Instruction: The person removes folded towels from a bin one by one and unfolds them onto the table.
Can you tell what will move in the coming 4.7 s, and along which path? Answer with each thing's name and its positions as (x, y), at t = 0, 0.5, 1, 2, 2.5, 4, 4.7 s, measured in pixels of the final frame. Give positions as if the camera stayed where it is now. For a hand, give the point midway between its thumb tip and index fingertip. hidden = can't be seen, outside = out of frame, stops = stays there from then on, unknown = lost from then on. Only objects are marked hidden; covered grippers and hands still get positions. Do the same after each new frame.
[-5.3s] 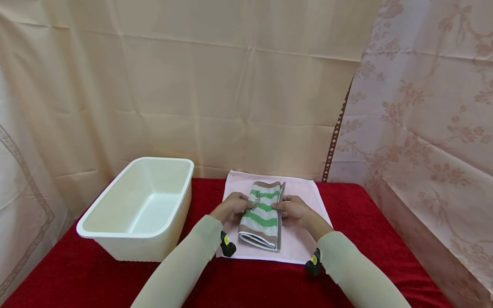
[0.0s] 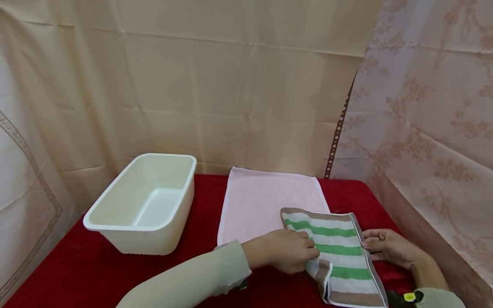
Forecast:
left hand: (309, 260) (283, 268) (312, 266) (368, 269) (371, 275) (372, 265) (364, 261)

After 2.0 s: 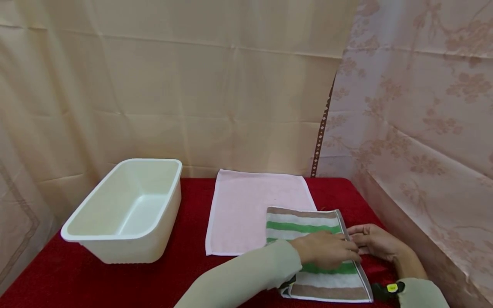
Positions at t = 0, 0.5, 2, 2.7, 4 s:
left hand: (353, 263) (356, 269) (357, 259) (350, 256) (307, 242)

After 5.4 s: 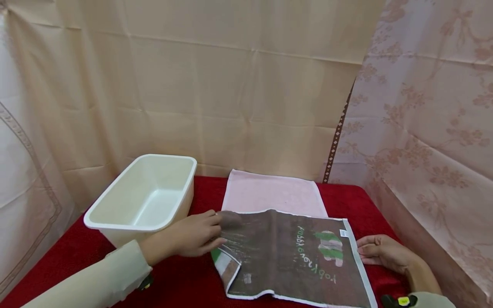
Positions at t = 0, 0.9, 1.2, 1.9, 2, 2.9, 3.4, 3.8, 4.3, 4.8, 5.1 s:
left hand: (219, 240) (214, 211) (213, 212) (212, 202) (211, 205) (236, 242) (217, 270) (194, 275) (196, 285) stops

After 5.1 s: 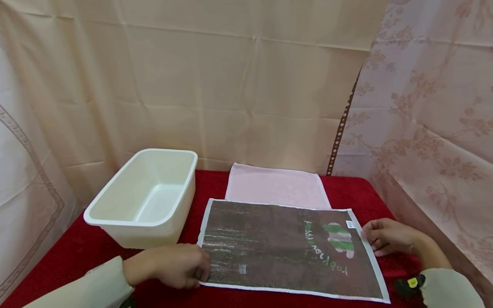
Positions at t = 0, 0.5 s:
right hand: (362, 236) (352, 219)

